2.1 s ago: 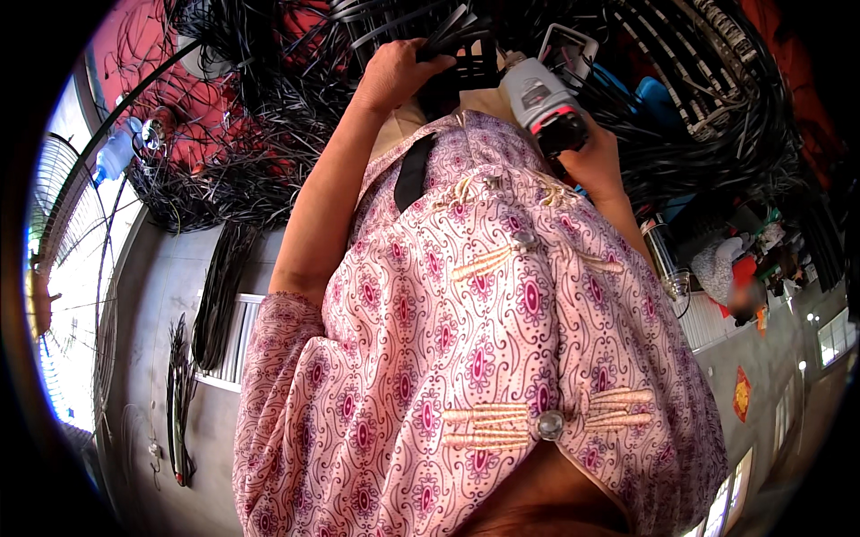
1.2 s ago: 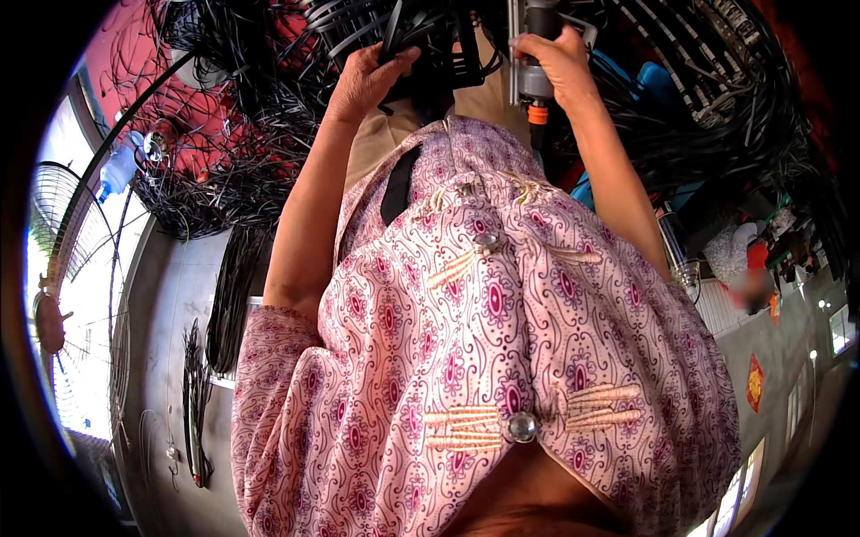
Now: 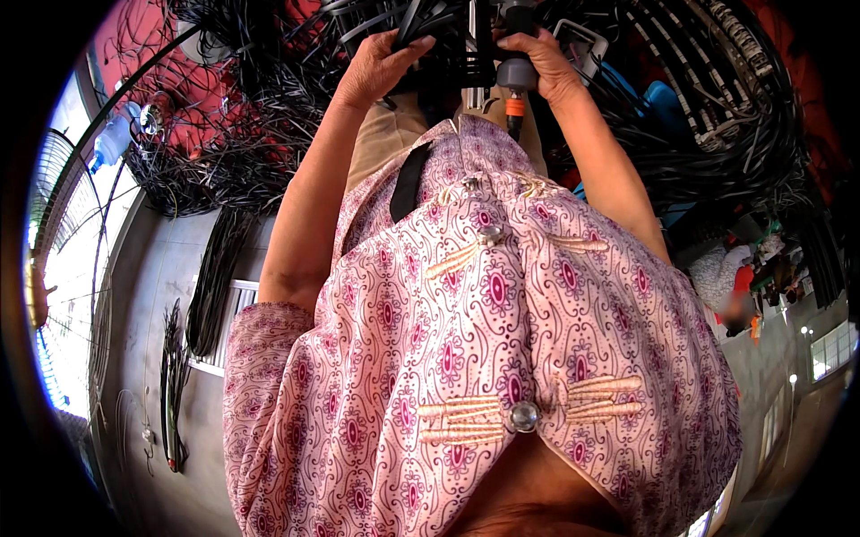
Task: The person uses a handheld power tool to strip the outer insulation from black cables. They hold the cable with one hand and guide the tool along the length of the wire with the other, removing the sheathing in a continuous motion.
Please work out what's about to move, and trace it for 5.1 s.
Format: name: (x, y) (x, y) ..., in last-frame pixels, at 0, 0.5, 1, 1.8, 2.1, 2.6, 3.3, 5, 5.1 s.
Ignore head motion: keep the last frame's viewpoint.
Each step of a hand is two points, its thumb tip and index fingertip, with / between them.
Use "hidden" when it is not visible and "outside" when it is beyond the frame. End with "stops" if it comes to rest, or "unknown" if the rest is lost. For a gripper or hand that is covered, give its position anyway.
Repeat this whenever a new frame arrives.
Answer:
gray pneumatic staple gun: (512, 39) (514, 38) (515, 37) (516, 38) (502, 30) (497, 20) (496, 17) (641, 143) (638, 144)
black plastic strips: (408, 24) (409, 23) (409, 21) (406, 22) (384, 37) (371, 45) (367, 43) outside outside
left hand: (427, 45)/(425, 48) (431, 41)/(428, 49) (432, 40)/(424, 53) (430, 45)/(420, 62) (416, 55)/(409, 72) (398, 57)/(397, 68) (392, 52)/(401, 64) outside/(444, 9) outside/(442, 9)
right hand: (502, 42)/(498, 30) (500, 41)/(501, 28) (503, 42)/(500, 29) (498, 40)/(502, 25) (489, 40)/(490, 27) (480, 40)/(481, 23) (477, 39)/(478, 22) (593, 168)/(610, 159) (591, 168)/(608, 161)

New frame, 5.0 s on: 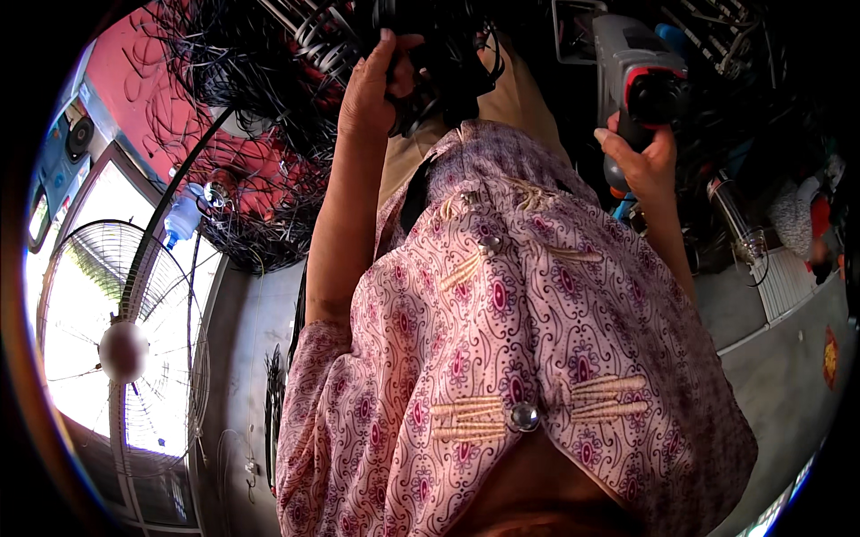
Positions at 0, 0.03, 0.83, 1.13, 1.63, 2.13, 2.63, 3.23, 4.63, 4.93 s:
gray pneumatic staple gun: (636, 94) (633, 96) (619, 88) (637, 102) (585, 108) (551, 114) (549, 114) (533, 116) (505, 103) (505, 102)
black plastic strips: (380, 27) (379, 25) (366, 31) (370, 46) (401, 58) (410, 58) (406, 58) stops
left hand: (390, 41)/(417, 43) (385, 38)/(416, 43) (369, 36)/(401, 43) (419, 52)/(424, 53) (435, 69)/(427, 70) (439, 74)/(430, 77) (438, 74)/(433, 76) (434, 71)/(428, 73) stops
right hand: (600, 134)/(614, 120) (598, 135)/(613, 123) (588, 136)/(601, 125) (596, 155)/(606, 142) (571, 154)/(579, 124) (559, 144)/(561, 117) (556, 142)/(560, 123) (538, 150)/(549, 100) (516, 139)/(523, 89) (515, 138)/(524, 90)

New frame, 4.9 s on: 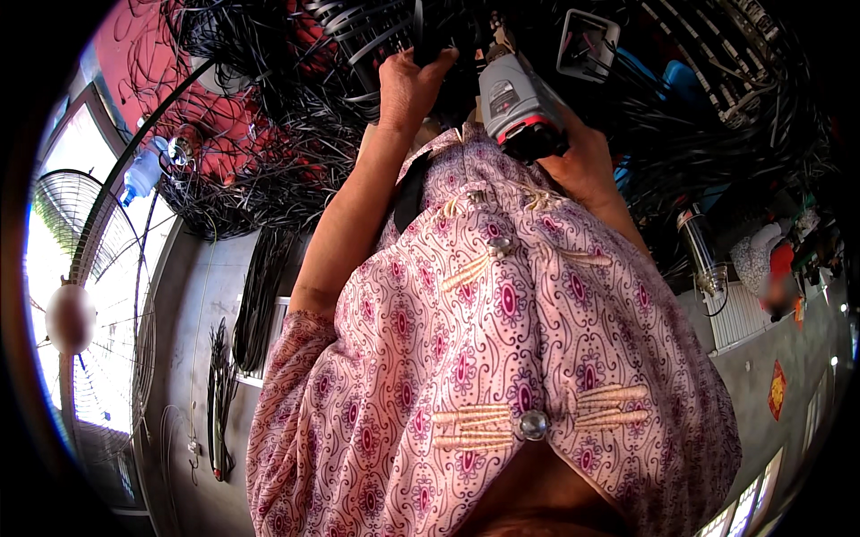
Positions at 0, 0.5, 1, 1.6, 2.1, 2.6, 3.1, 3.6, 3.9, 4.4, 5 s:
gray pneumatic staple gun: (520, 105) (519, 104) (550, 88) (633, 120) (623, 108) (622, 105) (578, 98) (549, 100) (541, 97) (535, 94) (533, 95)
black plastic strips: (419, 32) (422, 32) (413, 28) (357, 21) (380, 6) (441, 16) (436, 20) (447, 16) stops
left hand: (453, 56)/(446, 52) (453, 56)/(447, 53) (446, 50)/(443, 53) (383, 17)/(429, 38) (422, 20)/(425, 30) (453, 45)/(431, 46) (453, 45)/(434, 56) (460, 40)/(434, 46) (463, 41)/(438, 40) stops
right hand: (523, 144)/(541, 97) (525, 140)/(544, 94) (547, 135)/(559, 112) (614, 133)/(621, 123) (594, 130)/(603, 125) (592, 132)/(601, 135) (564, 145)/(576, 134) (555, 146)/(564, 98) (550, 141)/(559, 88) (542, 137)/(555, 83) (549, 133)/(556, 83)

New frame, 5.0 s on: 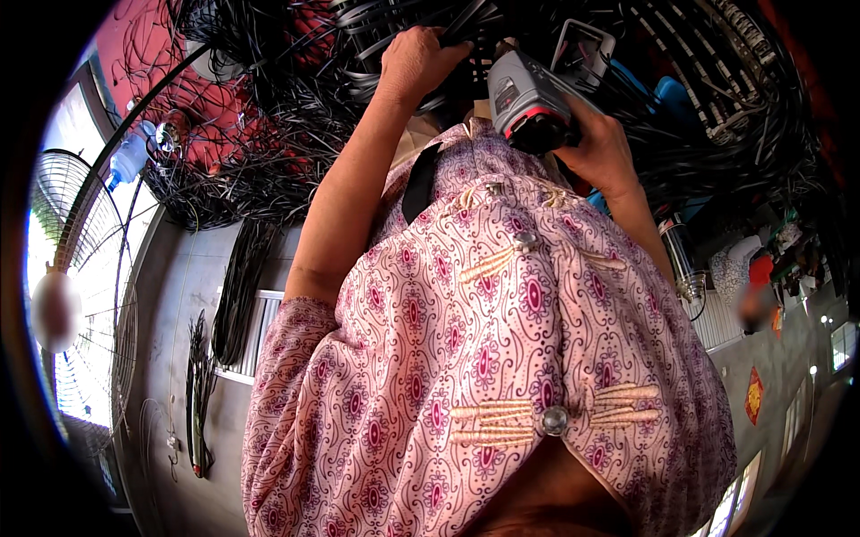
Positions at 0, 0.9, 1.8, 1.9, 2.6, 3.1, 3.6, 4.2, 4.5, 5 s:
gray pneumatic staple gun: (529, 102) (621, 108) (614, 107) (612, 105) (556, 93) (537, 92) (526, 93) (600, 107) (617, 123) (592, 94)
black plastic strips: (457, 26) (451, 20) (346, 26) (341, 17) (441, 9) (451, 11) (453, 14) (422, 11) (399, 8) outside
left hand: (468, 50)/(447, 44) (469, 63)/(469, 42) (381, 37)/(397, 38) (388, 30)/(401, 37) (464, 37)/(434, 31) (468, 39)/(437, 34) (471, 40)/(442, 36) (450, 27)/(451, 30) (436, 20)/(446, 30) (449, 15)/(436, 21)
right hand: (542, 138)/(552, 92) (594, 136)/(604, 131) (585, 132)/(595, 126) (583, 131)/(594, 124) (554, 144)/(559, 101) (542, 139)/(553, 89) (533, 126)/(549, 90) (574, 135)/(583, 132) (593, 141)/(602, 142) (564, 131)/(574, 125)

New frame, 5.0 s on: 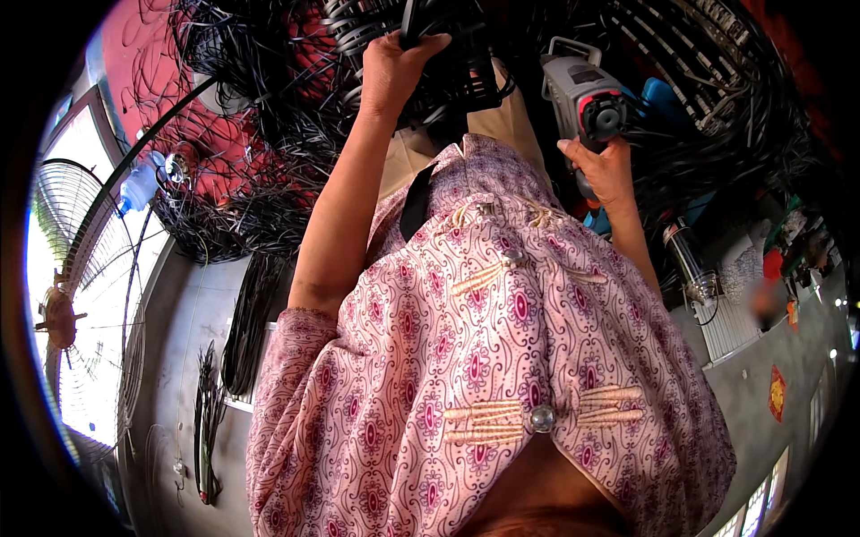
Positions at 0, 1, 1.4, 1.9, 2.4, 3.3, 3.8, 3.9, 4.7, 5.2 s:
gray pneumatic staple gun: (586, 105) (518, 93) (508, 92) (614, 120) (610, 132) (590, 101) (513, 95) (509, 95) (503, 96) (580, 104)
black plastic strips: (407, 21) (428, 30) (427, 31) (366, 45) outside (418, 9) (422, 14) (425, 16) (430, 20) (394, 28)
left hand: (442, 39)/(431, 46) (448, 50)/(429, 46) (447, 49)/(428, 47) (393, 34)/(408, 51) outside (433, 40)/(417, 30) (434, 39)/(418, 31) (437, 40)/(419, 31) (440, 47)/(424, 36) (422, 33)/(426, 41)
right hand: (561, 144)/(571, 138) (528, 139)/(532, 91) (512, 131)/(531, 97) (593, 138)/(599, 128) (592, 149)/(597, 139) (566, 142)/(576, 139) (520, 139)/(530, 91) (514, 136)/(528, 87) (506, 130)/(529, 94) (561, 142)/(573, 131)

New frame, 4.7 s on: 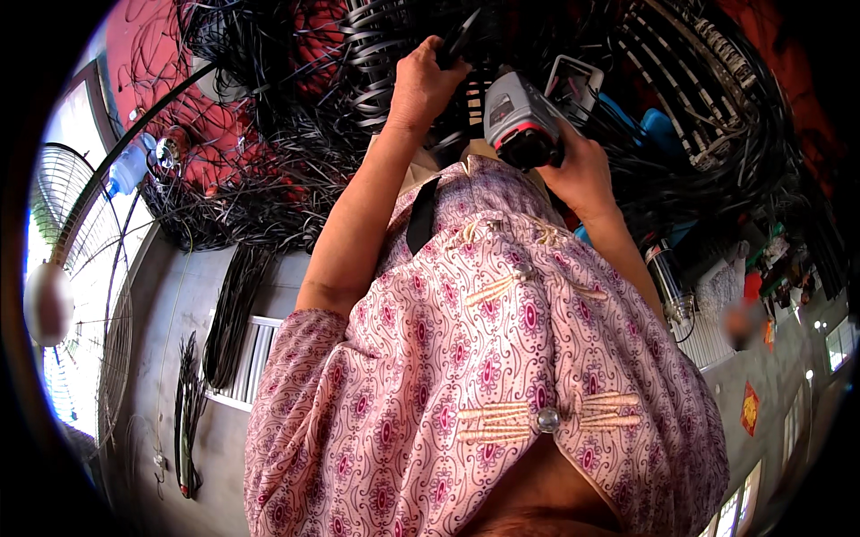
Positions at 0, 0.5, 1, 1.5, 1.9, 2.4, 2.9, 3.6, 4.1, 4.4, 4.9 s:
gray pneumatic staple gun: (521, 121) (586, 132) (608, 146) (596, 139) (597, 134) (595, 130) (593, 122) (542, 120) (554, 117) stops
black plastic strips: (458, 38) (424, 42) (370, 42) (400, 22) (413, 24) (414, 36) (430, 33) (441, 43) (416, 41) (422, 34) (431, 36)
left hand: (465, 66)/(450, 53) (451, 51)/(452, 58) (410, 35)/(422, 40) (426, 22)/(434, 24) (445, 29)/(444, 28) (402, 14)/(430, 23) (459, 46)/(449, 43) (461, 62)/(452, 53) (443, 46)/(440, 49) (409, 33)/(417, 51) (418, 38)/(430, 48)
right hand: (522, 154)/(544, 121) (565, 165)/(576, 155) (585, 167)/(595, 163) (571, 164)/(580, 160) (572, 160)/(577, 164) (570, 157)/(579, 155) (567, 154)/(576, 158) (537, 165)/(543, 133) (538, 163)/(549, 141) (538, 162)/(551, 144) (537, 160)/(551, 150)

